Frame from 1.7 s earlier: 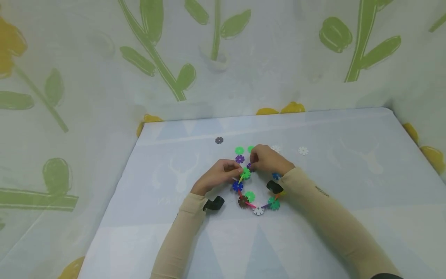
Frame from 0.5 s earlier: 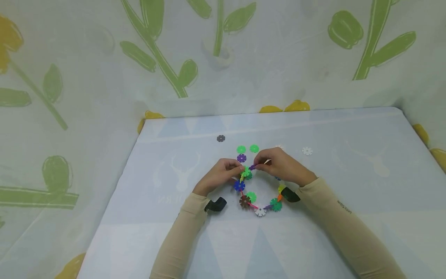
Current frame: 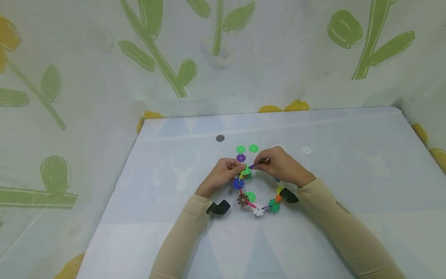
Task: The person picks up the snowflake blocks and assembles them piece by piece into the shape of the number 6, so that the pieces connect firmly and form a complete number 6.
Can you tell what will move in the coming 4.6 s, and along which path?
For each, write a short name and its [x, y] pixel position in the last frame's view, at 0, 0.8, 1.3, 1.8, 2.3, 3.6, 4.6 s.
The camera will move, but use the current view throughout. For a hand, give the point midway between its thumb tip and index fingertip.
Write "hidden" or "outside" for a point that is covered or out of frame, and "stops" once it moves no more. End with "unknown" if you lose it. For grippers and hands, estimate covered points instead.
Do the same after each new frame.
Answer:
purple snowflake block: [252, 167] [252, 166] [250, 165] [249, 166] [250, 166] [250, 169] [242, 178]
white snowflake block: [307, 150] [307, 150] [307, 151] [307, 151] [273, 154] [255, 166] [247, 172]
right hand: [253, 170] [253, 171] [286, 143] [305, 152] [274, 151] [256, 165] [281, 143]

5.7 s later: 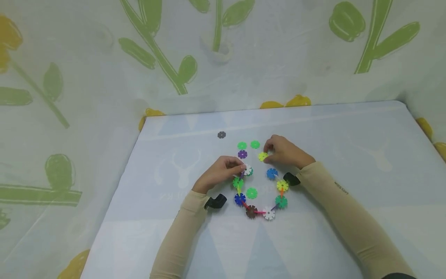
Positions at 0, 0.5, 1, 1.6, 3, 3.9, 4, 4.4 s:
white snowflake block: [247, 170] [248, 171] [248, 170] [247, 170] [249, 173] [235, 185] [234, 186] [234, 189]
yellow snowflake block: [263, 157] [263, 156] [255, 164] [254, 166] [252, 168] [239, 177] stops
left hand: [245, 170] [246, 170] [245, 170] [244, 170] [248, 171] [240, 178] [239, 179] [237, 181]
right hand: [263, 158] [262, 154] [258, 166] [256, 168] [254, 171] [247, 156] [242, 155] [228, 165]

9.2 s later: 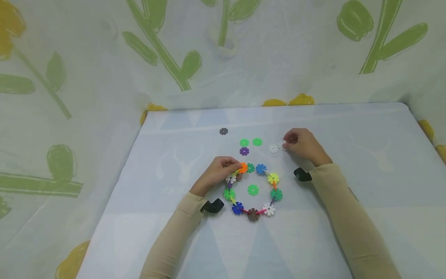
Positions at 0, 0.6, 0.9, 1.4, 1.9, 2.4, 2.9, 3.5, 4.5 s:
purple snowflake block: [229, 186] [229, 187] [229, 187] [230, 189] [231, 189] [234, 191] stops
white snowflake block: [282, 145] [254, 157] [249, 162] stops
right hand: [283, 143] [253, 160] [251, 167] [248, 169] [248, 170] [251, 164] stops

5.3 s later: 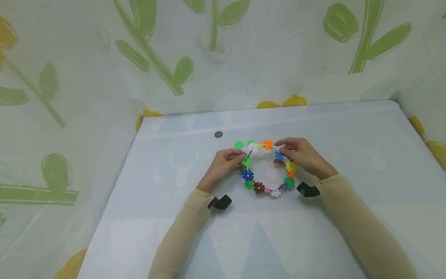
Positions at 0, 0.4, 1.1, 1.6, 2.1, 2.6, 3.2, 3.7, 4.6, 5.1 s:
multicolored snowflake block ring: [268, 168] [274, 170] [274, 174] [276, 175] [278, 179] [279, 186] [269, 187] stops
purple snowflake block: [249, 153] [258, 152] [261, 155] [263, 155] [264, 160] hidden hidden hidden hidden hidden
white snowflake block: [252, 146] [264, 148] [267, 151] [269, 151] [269, 154] [263, 164] [255, 163] stops
yellow snowflake block: [259, 146] [272, 148] [274, 153] [277, 153] [276, 156] [272, 161] [262, 162] stops
orange snowflake block: [268, 145] [279, 148] [282, 154] [285, 155] [285, 156] [280, 161] [270, 161] stops
white snowflake block: [276, 149] [286, 153] [287, 160] [291, 159] [291, 161] [284, 163] [276, 167] stops
left hand: [245, 156] [253, 155] [256, 157] [257, 157] [261, 161] [261, 163] [252, 165] stops
right hand: [277, 149] [286, 156] [280, 160] [283, 160] [282, 162] [278, 163] [272, 141] [268, 149] [269, 148] [264, 157]

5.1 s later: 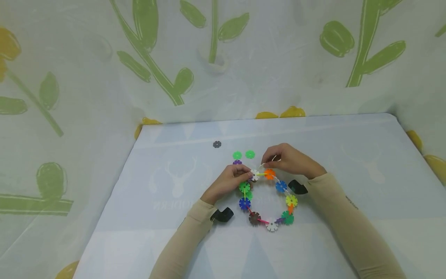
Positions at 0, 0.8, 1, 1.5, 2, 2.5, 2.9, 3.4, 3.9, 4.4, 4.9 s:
multicolored snowflake block ring: [268, 200] [270, 202] [270, 201] [271, 203] [276, 203] [274, 205] stops
white snowflake block: [255, 175] [256, 177] [256, 176] [257, 179] [258, 183] [252, 191] stops
yellow snowflake block: [262, 174] [263, 176] [263, 175] [264, 177] [264, 179] [257, 184] stops
orange snowflake block: [270, 174] [270, 176] [271, 176] [272, 178] [271, 177] [264, 179] stops
white snowflake block: [261, 167] [256, 171] [256, 171] [257, 174] [257, 174] [253, 178] stops
light green snowflake block: [250, 154] [250, 154] [250, 154] [250, 154] [250, 154] [250, 154] [249, 154] [253, 157] [256, 165] [253, 171] [253, 170]
right hand: [263, 168] [258, 170] [258, 170] [257, 173] [257, 170] [253, 160] [249, 153] [251, 155] [255, 165] [252, 169] [252, 168]

